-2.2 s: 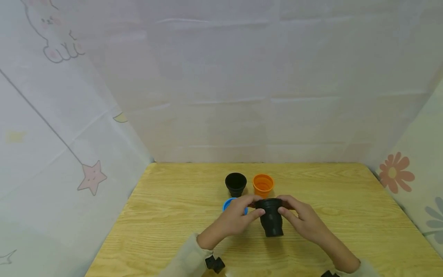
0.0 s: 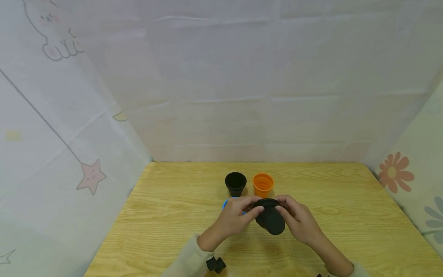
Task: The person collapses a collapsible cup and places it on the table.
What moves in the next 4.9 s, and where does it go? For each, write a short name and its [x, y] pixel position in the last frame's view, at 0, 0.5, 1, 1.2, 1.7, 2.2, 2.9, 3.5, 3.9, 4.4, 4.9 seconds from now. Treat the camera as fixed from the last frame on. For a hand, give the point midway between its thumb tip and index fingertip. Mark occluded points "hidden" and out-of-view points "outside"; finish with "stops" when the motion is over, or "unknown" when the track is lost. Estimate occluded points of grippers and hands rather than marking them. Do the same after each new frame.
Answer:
black collapsible cup: [270, 215] [268, 215] [265, 213] [263, 211] [259, 208] [257, 208] [256, 210] [257, 213] [258, 214] [256, 210] [255, 212]
left hand: [259, 207] [257, 205] [253, 203] [251, 202] [247, 200] [245, 200] [243, 202] [245, 206] [247, 206] [246, 202] [244, 206]
right hand: [270, 205] [268, 202] [266, 202] [264, 201] [260, 198] [259, 198] [258, 201] [257, 203] [258, 207] [255, 204] [253, 206]

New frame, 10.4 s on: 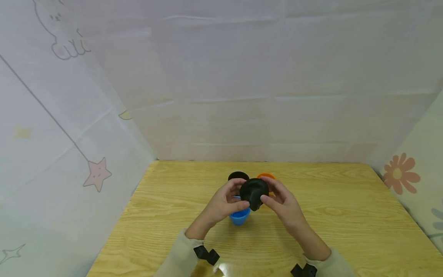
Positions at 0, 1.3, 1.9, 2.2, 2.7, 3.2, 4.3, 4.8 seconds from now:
black collapsible cup: [254, 193] [255, 201] [256, 202] stops
right hand: [256, 188] [254, 190] [254, 191] [254, 194] [254, 195] [257, 191] [257, 194] [256, 197]

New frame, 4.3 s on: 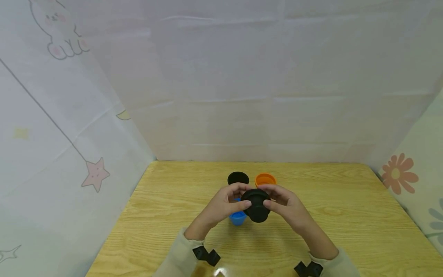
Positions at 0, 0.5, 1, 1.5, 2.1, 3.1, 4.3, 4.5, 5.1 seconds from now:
black collapsible cup: [256, 205] [257, 205] [257, 205] [257, 202] [258, 200] [257, 201] [256, 195] [256, 196] [257, 199]

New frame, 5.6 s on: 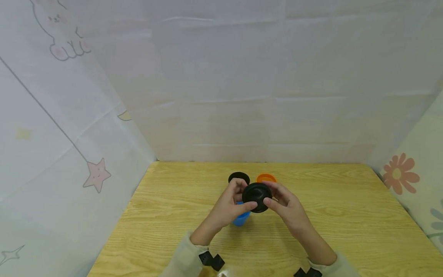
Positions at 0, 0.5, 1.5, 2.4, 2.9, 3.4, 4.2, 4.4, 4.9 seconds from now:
black collapsible cup: [257, 198] [258, 204] [259, 207] [261, 203] [262, 204] [261, 208] [262, 206] [264, 207] [272, 212]
left hand: [247, 196] [249, 195] [250, 198] [251, 196] [252, 197] [252, 199] [253, 201] [255, 205] [261, 215]
right hand: [258, 192] [257, 195] [257, 196] [260, 195] [260, 196] [259, 198] [264, 197] [265, 199] [268, 202]

